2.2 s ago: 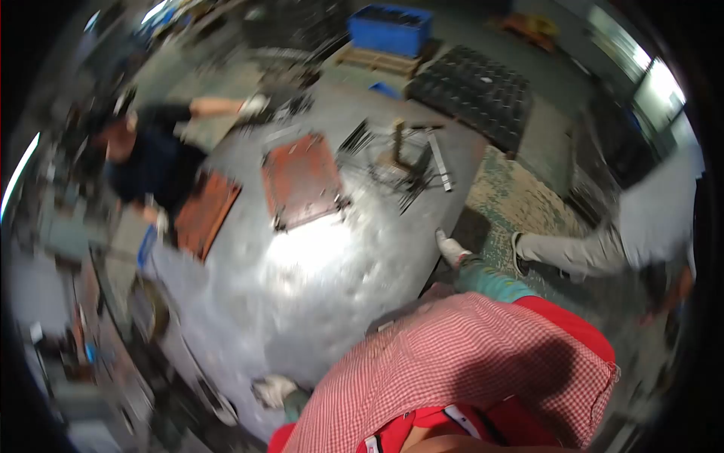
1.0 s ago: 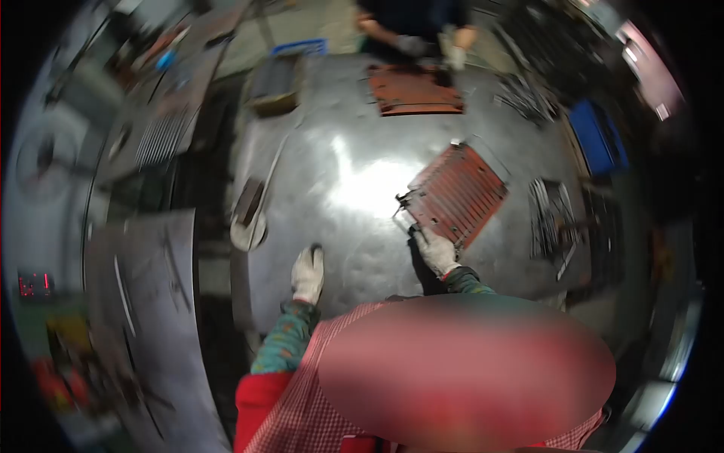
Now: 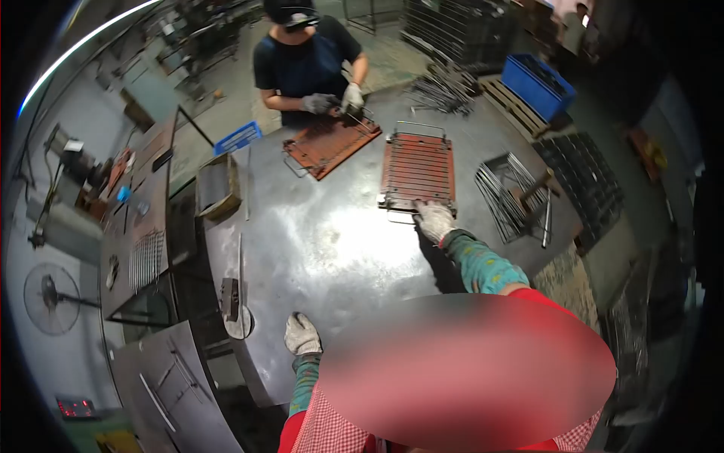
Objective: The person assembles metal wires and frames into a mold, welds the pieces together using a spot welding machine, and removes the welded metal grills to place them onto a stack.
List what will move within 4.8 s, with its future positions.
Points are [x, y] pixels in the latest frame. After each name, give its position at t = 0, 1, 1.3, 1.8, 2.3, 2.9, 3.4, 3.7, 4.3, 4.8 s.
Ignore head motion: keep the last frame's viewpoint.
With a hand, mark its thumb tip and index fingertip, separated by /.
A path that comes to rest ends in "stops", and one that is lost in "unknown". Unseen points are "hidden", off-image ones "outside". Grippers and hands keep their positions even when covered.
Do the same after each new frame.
orange welding mold with handles: [417, 172] [282, 223] stops
orange welding mold with handles: [331, 144] [331, 144] [331, 144] [331, 144] [331, 144] [318, 270] [348, 316] [351, 314] [350, 313] [269, 411]
ladder-shaped flat metal frame: [170, 385] [170, 385] [170, 385] [218, 365] [360, 286] [379, 274] [343, 321] [339, 321] [337, 326] [257, 431]
metal wire grill: hidden hidden hidden hidden [313, 206] [299, 297] [323, 347] [325, 342] [325, 350] outside
left hand: [299, 315]/[295, 318] [299, 322]/[298, 323] [219, 365]/[207, 365] [231, 380]/[232, 384] [328, 342]/[336, 346] [291, 316]/[296, 319] [288, 348]/[293, 349] [303, 351]/[297, 353] [299, 362]/[291, 367] outside
right hand: [416, 219]/[418, 208] [419, 263]/[436, 248] [415, 259]/[430, 243] [336, 297]/[342, 285] [401, 279]/[398, 274] [445, 248]/[440, 240] [367, 290]/[364, 288] [366, 295]/[373, 276] [364, 289]/[372, 283] [239, 404]/[240, 389]

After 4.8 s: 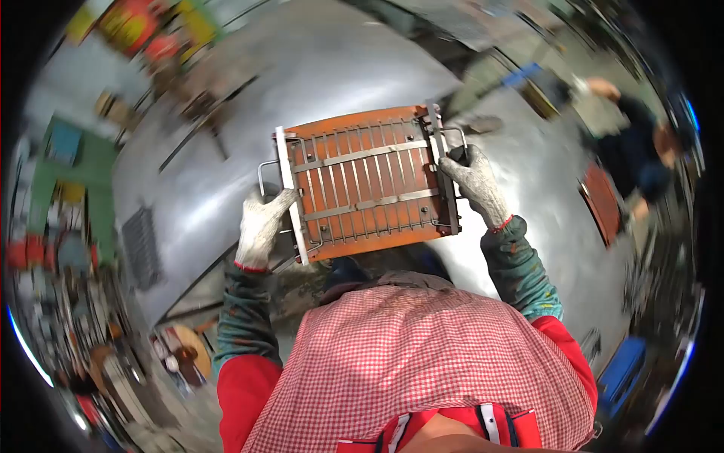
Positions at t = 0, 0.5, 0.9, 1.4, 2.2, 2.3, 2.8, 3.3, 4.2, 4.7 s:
orange welding mold with handles: [365, 183] [187, 156] [193, 147] [187, 140] [203, 116] [203, 117] [202, 118] [169, 136] [134, 119] [176, 133]
ladder-shaped flat metal frame: [364, 179] [237, 148] [237, 142] [234, 140] [241, 116] [241, 116] [239, 115] [214, 142] [184, 117] [219, 137]
metal wire grill: [365, 182] [172, 155] [176, 147] [171, 139] [187, 113] [187, 115] [186, 115] [157, 132] [161, 132] [163, 131]
left hand: [294, 192]/[282, 197] [187, 178]/[188, 183] [184, 167]/[185, 172] [184, 168]/[183, 177] [195, 143]/[192, 151] [195, 143]/[193, 151] [193, 141]/[192, 150] [172, 165]/[172, 170] [173, 167]/[181, 167] [174, 168]/[162, 171]
right hand: [443, 161]/[450, 158] [257, 108]/[276, 107] [261, 99]/[274, 97] [259, 95]/[271, 93] [267, 74]/[280, 76] [266, 74]/[279, 75] [266, 74]/[278, 75] [239, 96]/[257, 93] [216, 90]/[236, 67] [249, 92]/[269, 79]

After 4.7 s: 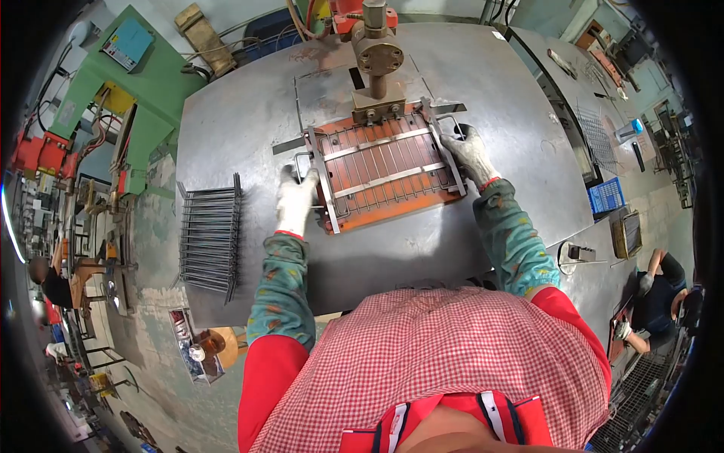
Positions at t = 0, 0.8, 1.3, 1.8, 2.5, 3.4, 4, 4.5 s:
orange welding mold with handles: [384, 168] [412, 157] [369, 168] [371, 168] [406, 205] [419, 217] [413, 213] [410, 211]
ladder-shaped flat metal frame: [382, 163] [410, 150] [369, 160] [367, 161] [527, 140] [542, 162] stops
metal wire grill: [384, 166] [412, 155] [368, 167] [370, 165] [400, 203] [410, 212] [403, 233] [191, 251]
left hand: [311, 172]/[287, 163] [353, 155]/[330, 148] [309, 172]/[303, 174] [305, 174]/[300, 177] [335, 165]/[320, 170] [338, 169]/[328, 175] [342, 242]/[347, 233] [183, 286]/[185, 280]
right hand: [441, 136]/[456, 128] [467, 127]/[472, 131] [428, 135]/[441, 135] [425, 137]/[447, 131] [572, 174]/[575, 161] [449, 137]/[459, 141] [463, 127]/[459, 134] [483, 149]/[477, 145]

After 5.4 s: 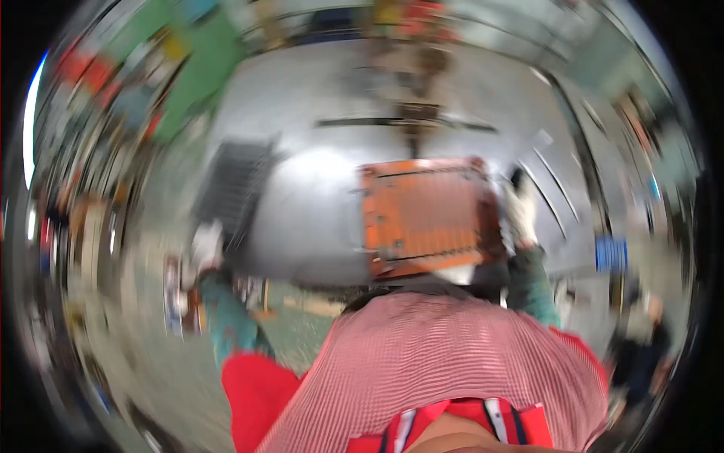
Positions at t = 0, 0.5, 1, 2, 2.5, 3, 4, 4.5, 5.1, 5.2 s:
orange welding mold with handles: [430, 215] [448, 221] [518, 365] [531, 398] [537, 405] [533, 399] [533, 428] stops
left hand: [222, 224]/[219, 227] [355, 193]/[348, 187] [521, 329]/[515, 320] [549, 351]/[547, 357] [549, 364]/[545, 370] [547, 358]/[542, 356] [555, 389]/[545, 400] [561, 396]/[550, 403] stops
right hand: [508, 182]/[515, 172] [508, 209]/[508, 208] [534, 377]/[533, 374] outside outside/[533, 448] outside outside outside outside outside

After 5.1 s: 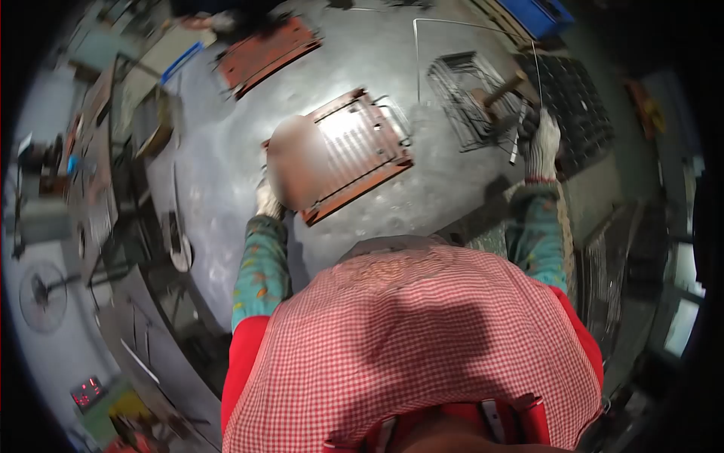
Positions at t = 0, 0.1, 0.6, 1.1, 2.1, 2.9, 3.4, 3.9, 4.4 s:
orange welding mold with handles: [339, 155] [336, 155] [324, 158] [328, 158] [326, 159] [327, 160] [330, 161] [322, 155] [327, 163]
U-shaped bent metal wire: [477, 25] [448, 36] [313, 113] [316, 122] [318, 124] [317, 125] [321, 125] [314, 103] [296, 117]
left hand: [266, 170]/[284, 177] [269, 170]/[282, 179] [290, 178]/[270, 183] [289, 179]/[268, 184] [299, 178]/[285, 176] [304, 178]/[300, 182] [291, 175]/[293, 182] [293, 150]/[292, 153] [285, 177]/[261, 176]
right hand: [540, 108]/[529, 113] [490, 113]/[483, 126] [381, 136]/[379, 136] [388, 129]/[404, 108] [380, 140]/[398, 116] [379, 141]/[397, 116] [388, 132]/[401, 117] [303, 191]/[305, 181] [353, 143]/[346, 162]

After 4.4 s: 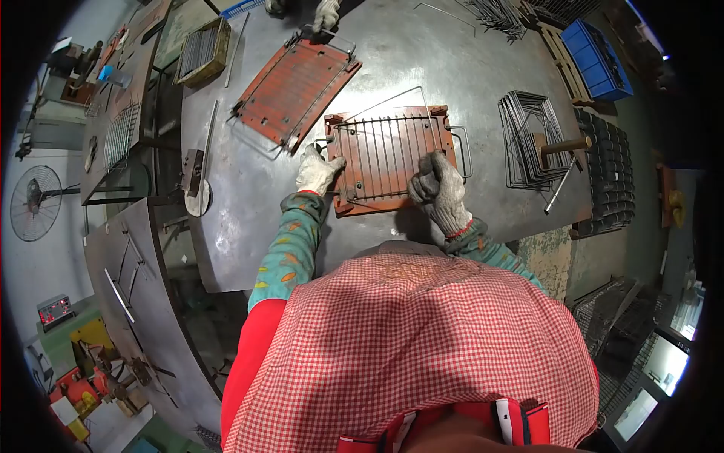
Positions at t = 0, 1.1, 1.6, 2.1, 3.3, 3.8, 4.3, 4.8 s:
orange welding mold with handles: [296, 93] [296, 93] [296, 93] [296, 93] [277, 177] [277, 162] [277, 155] [279, 149]
orange welding mold with handles: [389, 159] [391, 158] [392, 159] [405, 100] [410, 77] stops
U-shaped bent metal wire: [382, 103] [381, 99] [393, 118] [390, 66] hidden hidden hidden hidden
left hand: [344, 159]/[316, 149] [345, 160]/[314, 144] [345, 157]/[309, 149] [264, 172]/[271, 180] [230, 206]/[234, 214] [226, 204]/[226, 209] [223, 182]/[220, 187] [223, 180]/[214, 184]
right hand: [440, 153]/[426, 169] [425, 152]/[409, 160] [434, 215]/[428, 218] [428, 130]/[422, 133] [422, 158]/[433, 145] unknown

